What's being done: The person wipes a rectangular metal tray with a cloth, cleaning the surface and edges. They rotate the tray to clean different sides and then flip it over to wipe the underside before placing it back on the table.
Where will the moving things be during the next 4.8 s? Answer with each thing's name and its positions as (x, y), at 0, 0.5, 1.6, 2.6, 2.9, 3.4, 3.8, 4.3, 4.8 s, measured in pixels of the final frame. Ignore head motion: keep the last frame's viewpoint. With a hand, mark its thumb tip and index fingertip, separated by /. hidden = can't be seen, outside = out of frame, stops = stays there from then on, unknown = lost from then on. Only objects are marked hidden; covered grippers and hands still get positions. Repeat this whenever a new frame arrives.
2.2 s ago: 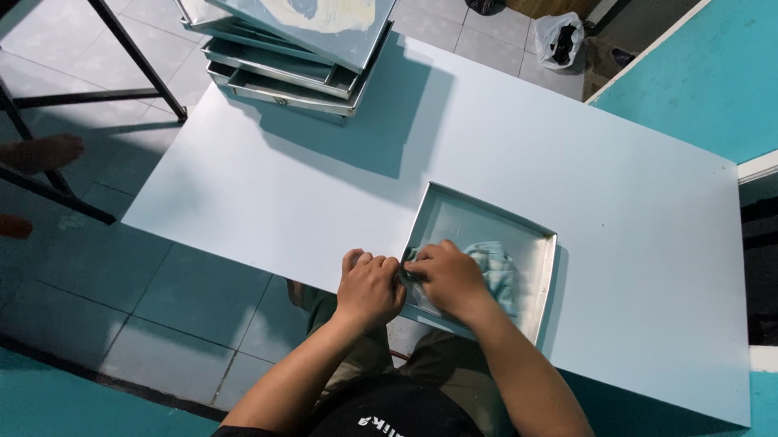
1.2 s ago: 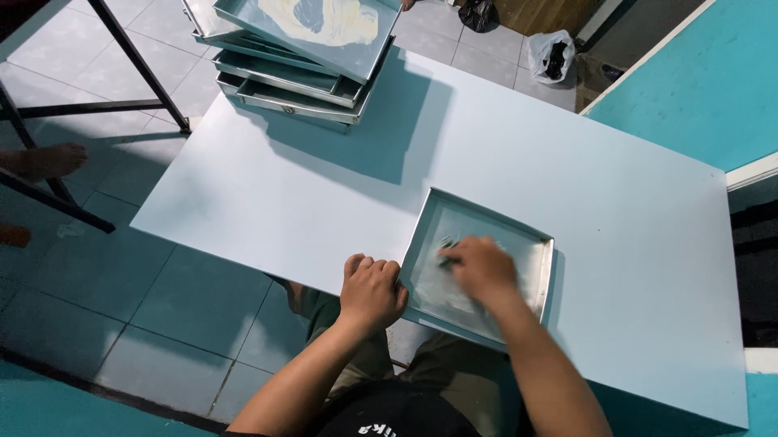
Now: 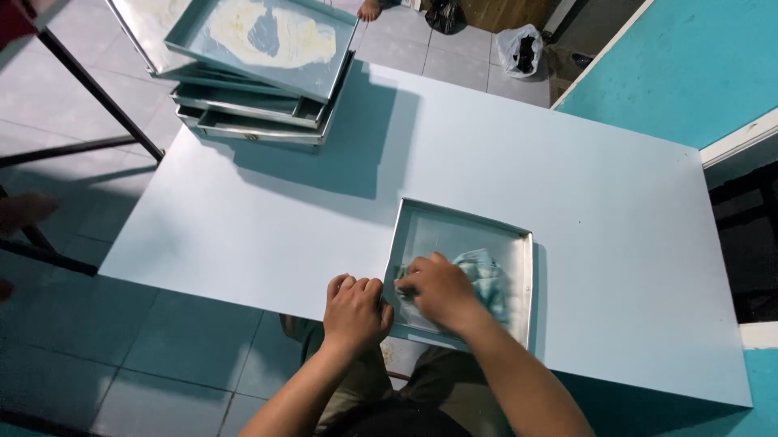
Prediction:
light blue checked cloth: (477, 279) (505, 284) (484, 246) (508, 272) (500, 279) (506, 263) (496, 278) (538, 271) (493, 296)
left hand: (385, 303)/(378, 301) (382, 304)/(375, 302) (383, 304)/(374, 303) (381, 305)/(374, 303) (392, 284)/(376, 288) (395, 235)/(392, 234) stops
right hand: (420, 297)/(403, 290) (515, 280)/(484, 281) (449, 232)/(441, 221) (445, 267)/(463, 268) (454, 270)/(447, 266) (487, 252)/(485, 251) (444, 268)/(447, 260) (508, 264)/(503, 262) (489, 301)/(481, 301)

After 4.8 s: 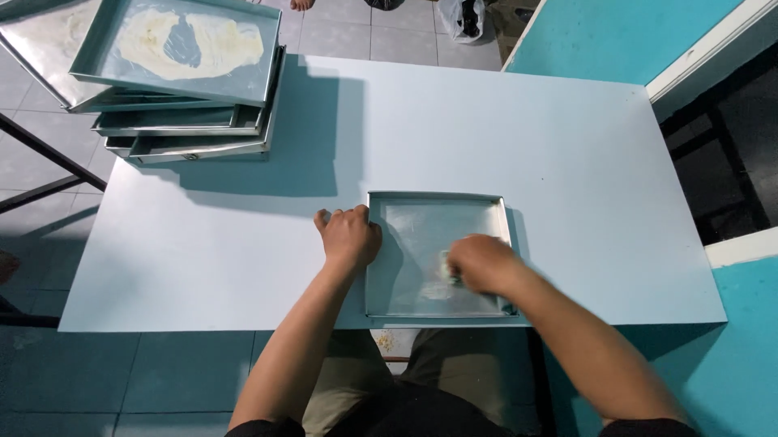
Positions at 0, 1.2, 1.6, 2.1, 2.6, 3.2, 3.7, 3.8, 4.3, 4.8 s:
light blue checked cloth: (468, 269) (463, 277) (471, 258) (484, 262) (441, 259) (462, 265) (448, 262) (461, 265) (431, 268) (508, 273)
right hand: (465, 275)/(457, 277) (470, 287)/(458, 281) (439, 292)/(431, 288) (485, 293)/(484, 290) (393, 294)/(386, 293) (450, 306)/(442, 304) (427, 309)/(423, 308) (457, 307)/(452, 310) (374, 295)/(373, 305) (488, 308)/(491, 317)

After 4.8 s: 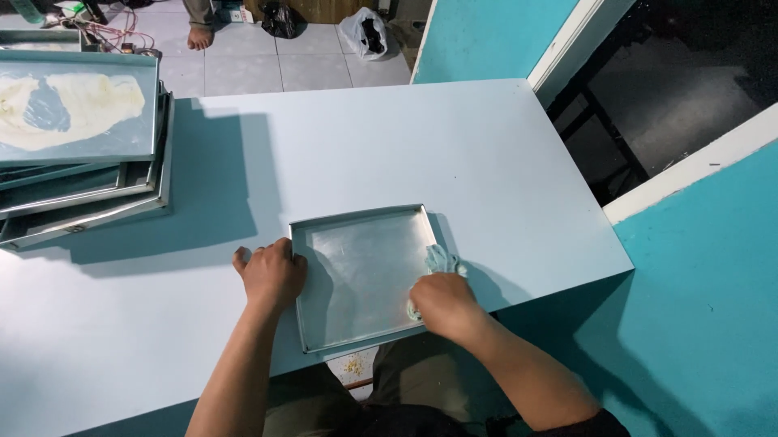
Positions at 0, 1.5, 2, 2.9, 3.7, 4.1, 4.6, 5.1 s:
light blue checked cloth: (439, 271) (430, 237) (415, 231) (386, 264) (382, 275) (379, 277) (375, 278) (371, 237)
left hand: (296, 262)/(292, 261) (299, 257)/(292, 257) (296, 257)/(289, 256) (294, 254)/(290, 257) (286, 269)/(279, 284) (301, 331)/(296, 339) (308, 335)/(298, 331) (301, 336)/(294, 336)
right hand: (428, 308)/(433, 316) (423, 264)/(421, 279) (416, 258)/(404, 266) (330, 306)/(319, 301) (334, 325)/(317, 322) (324, 322)/(309, 325) (321, 313)/(310, 310) (305, 230)/(295, 226)

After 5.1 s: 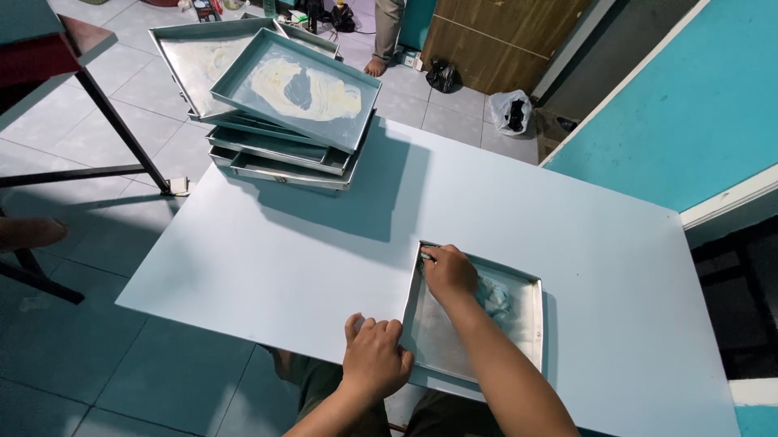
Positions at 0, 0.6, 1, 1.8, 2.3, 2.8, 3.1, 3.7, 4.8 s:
light blue checked cloth: (486, 294) (476, 322) (480, 288) (486, 296) (475, 325) (495, 304) (492, 340) (495, 305) (503, 295)
left hand: (401, 350)/(393, 346) (402, 349)/(393, 344) (401, 348)/(392, 342) (398, 350)/(391, 345) (398, 349)/(390, 343) (394, 351)/(388, 347) (397, 351)/(389, 348) (424, 368)/(418, 358) (411, 361)/(413, 361)
right hand: (431, 259)/(423, 252) (418, 331)/(405, 320) (423, 256)/(413, 247) (426, 261)/(419, 253) (410, 340)/(401, 328) (440, 276)/(425, 267) (427, 353)/(412, 342) (434, 296)/(427, 281) (444, 290)/(431, 276)

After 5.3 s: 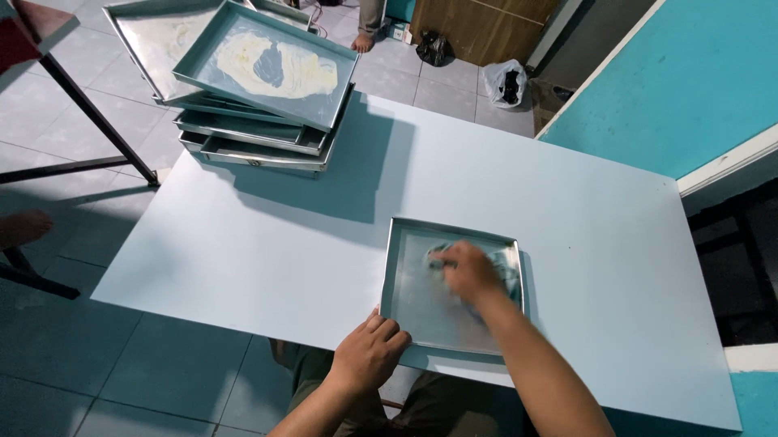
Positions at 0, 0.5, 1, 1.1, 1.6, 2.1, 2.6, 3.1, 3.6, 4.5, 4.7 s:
light blue checked cloth: (492, 271) (485, 303) (497, 280) (495, 282) (488, 282) (486, 292) (485, 312) (495, 294) (485, 285) (482, 311) (475, 276)
right hand: (450, 267)/(432, 255) (435, 337)/(416, 323) (459, 259)/(450, 247) (449, 295)/(431, 281) (474, 257)/(458, 247) (449, 300)/(433, 290) (423, 329)/(409, 314) (439, 292)/(426, 276) (470, 273)/(459, 259) (417, 318)/(402, 305) (463, 254)/(453, 244)

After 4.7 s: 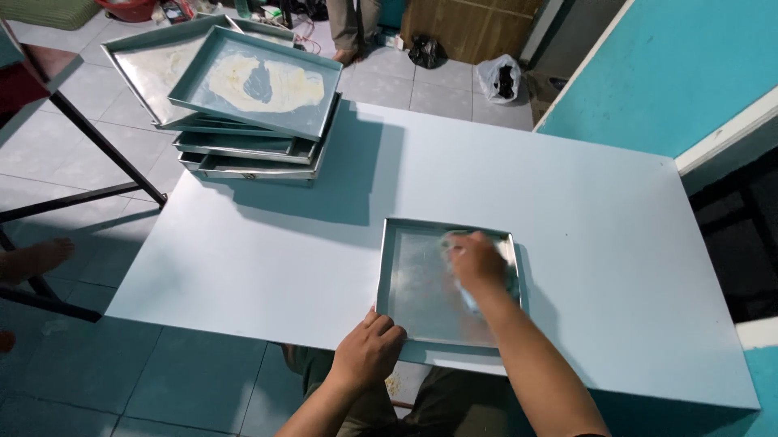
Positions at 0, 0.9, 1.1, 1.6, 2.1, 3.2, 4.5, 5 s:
light blue checked cloth: (472, 269) (467, 299) (464, 294) (462, 274) (465, 266) (532, 292) (532, 296) (516, 229)
right hand: (458, 249)/(447, 239) (399, 319)/(384, 309) (408, 325)/(388, 323) (397, 269)/(386, 261) (411, 243)/(407, 230) (494, 296)/(489, 303) (514, 331)/(506, 340) (493, 251)/(489, 264)

